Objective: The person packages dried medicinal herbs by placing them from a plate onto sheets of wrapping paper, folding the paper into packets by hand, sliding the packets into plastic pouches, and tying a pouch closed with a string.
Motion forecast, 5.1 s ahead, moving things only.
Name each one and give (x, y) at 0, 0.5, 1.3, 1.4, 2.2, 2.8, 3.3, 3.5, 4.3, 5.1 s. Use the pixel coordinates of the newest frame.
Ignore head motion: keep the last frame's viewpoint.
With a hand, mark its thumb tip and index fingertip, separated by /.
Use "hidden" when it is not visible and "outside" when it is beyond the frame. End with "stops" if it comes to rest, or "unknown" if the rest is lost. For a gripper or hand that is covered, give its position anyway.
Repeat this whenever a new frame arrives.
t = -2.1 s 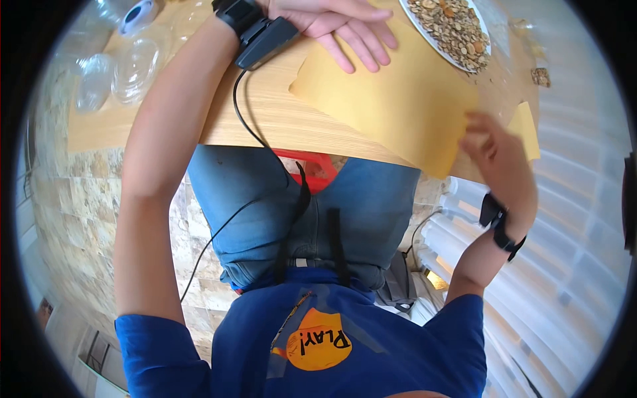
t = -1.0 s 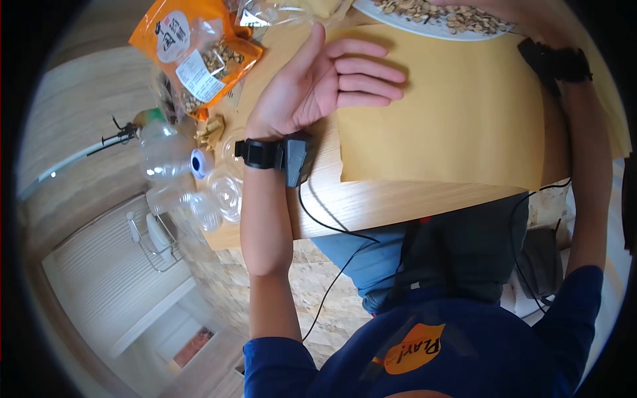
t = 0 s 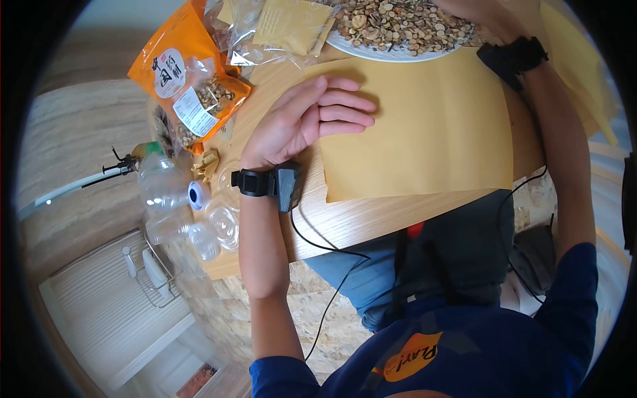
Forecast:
left hand: (321, 76)/(359, 87) (318, 76)/(358, 87) (315, 75)/(358, 88) (315, 75)/(358, 88) (314, 75)/(357, 86) (315, 76)/(358, 86) (312, 74)/(358, 87) (311, 71)/(358, 85) (303, 68)/(356, 84) (322, 88)/(366, 98)
right hand: outside (414, 78)/(427, 82) (386, 104)/(397, 106) (388, 100)/(394, 107) (413, 125)/(397, 113) (419, 132)/(412, 123) (395, 42)/(389, 37) outside (429, 151)/(420, 141) (408, 13)/(401, 3)

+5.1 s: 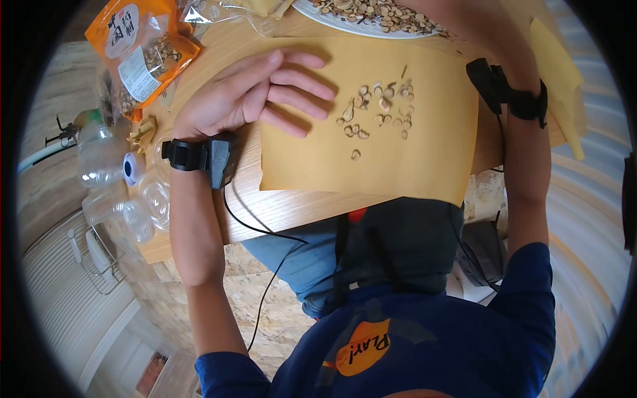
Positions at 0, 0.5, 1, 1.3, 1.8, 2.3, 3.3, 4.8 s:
round orange herb piece: hidden hidden hidden hidden outside outside hidden (378, 64)
right hand: outside (405, 78)/(395, 66) (395, 174)/(349, 155) (384, 142)/(353, 123) (370, 142)/(350, 123) outside (391, 76)/(368, 51) outside

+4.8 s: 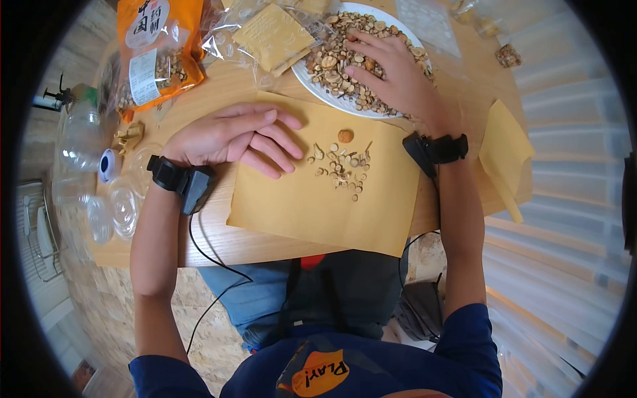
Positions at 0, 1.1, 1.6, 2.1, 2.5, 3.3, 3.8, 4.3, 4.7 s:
round tan herb slice: hidden hidden hidden hidden (335, 148) (318, 201) (321, 187) (317, 184) (315, 187)
right hand: (352, 72)/(352, 47) (348, 67)/(342, 49) (358, 66)/(351, 45) (366, 55)/(361, 37) (340, 161)/(333, 148) (338, 165)/(332, 156) (340, 201)/(339, 196) (411, 167)/(434, 140) (401, 176)/(423, 144)

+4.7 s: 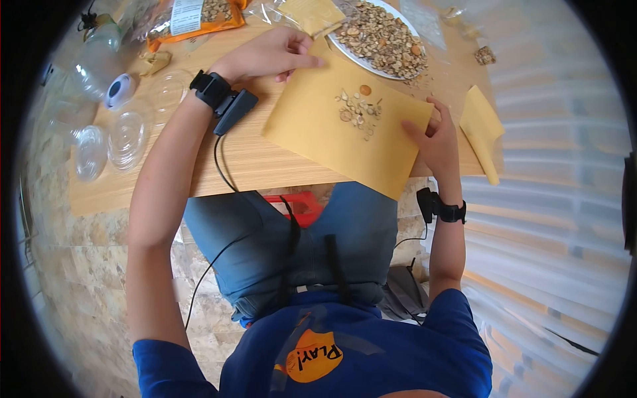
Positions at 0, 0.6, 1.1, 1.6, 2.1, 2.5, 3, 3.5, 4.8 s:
yellow wrapping paper sheet: (348, 117) (357, 118) (358, 119) (339, 136) (354, 127) (356, 139) (350, 144) (346, 146) (354, 141)
handful of dried herb pieces: (360, 111) (366, 118) (368, 117) (359, 133) (369, 123) hidden hidden hidden hidden
round orange herb piece: (365, 90) (367, 110) (370, 110) (361, 126) (372, 116) hidden hidden hidden hidden
round tan herb slice: (345, 115) (356, 120) (362, 117) (350, 131) (365, 123) hidden hidden hidden hidden
left hand: (317, 64)/(312, 63) (314, 65)/(300, 66) (310, 73)/(301, 67) (299, 83)/(318, 72) (323, 38)/(303, 24) (333, 99)/(340, 90) (332, 119)/(344, 105) (335, 122)/(350, 108) (321, 102)/(324, 90)
right hand: (408, 121)/(423, 101) (425, 125)/(425, 118) (428, 120)/(429, 99) (396, 139)/(390, 128) (405, 116)/(401, 107) (400, 139)/(399, 130) (387, 147)/(386, 137) (389, 152)/(386, 145) (412, 127)/(419, 129)

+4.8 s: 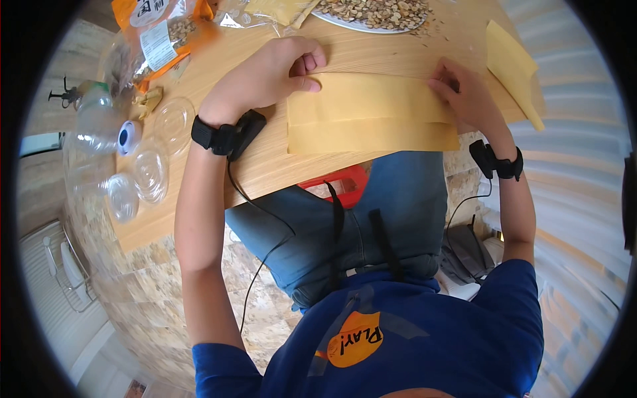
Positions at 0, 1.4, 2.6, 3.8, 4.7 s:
yellow wrapping paper sheet: (372, 111) (380, 111) (373, 90) (387, 90) (380, 102)
left hand: (320, 83)/(318, 69) (359, 146)/(367, 124) (335, 83)/(309, 70) (374, 116)/(387, 83) (380, 163)/(384, 101)
right hand: (433, 81)/(442, 81) (414, 156)/(409, 120) (418, 105)/(437, 99) (450, 118)/(442, 103) (420, 136)/(409, 125)

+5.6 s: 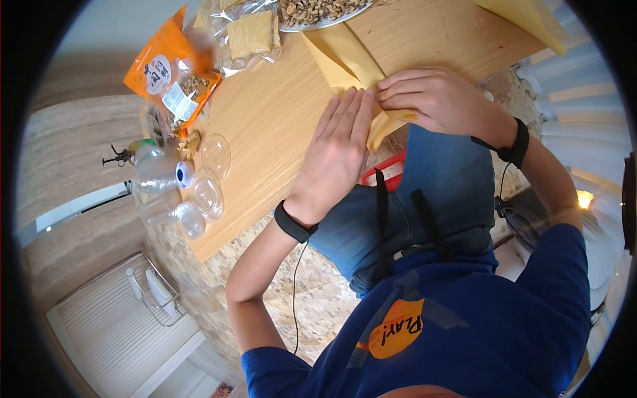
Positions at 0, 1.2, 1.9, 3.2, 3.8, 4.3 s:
left hand: (362, 141)/(370, 98) (364, 107)/(360, 100) (353, 82)/(346, 87) (359, 81)/(359, 70) (335, 74)/(342, 74) (314, 56)/(339, 59)
right hand: (406, 114)/(389, 102) (381, 106)/(390, 101) (377, 95)/(373, 52) (373, 83)/(371, 65) (375, 84)/(369, 58) (377, 88)/(371, 58)

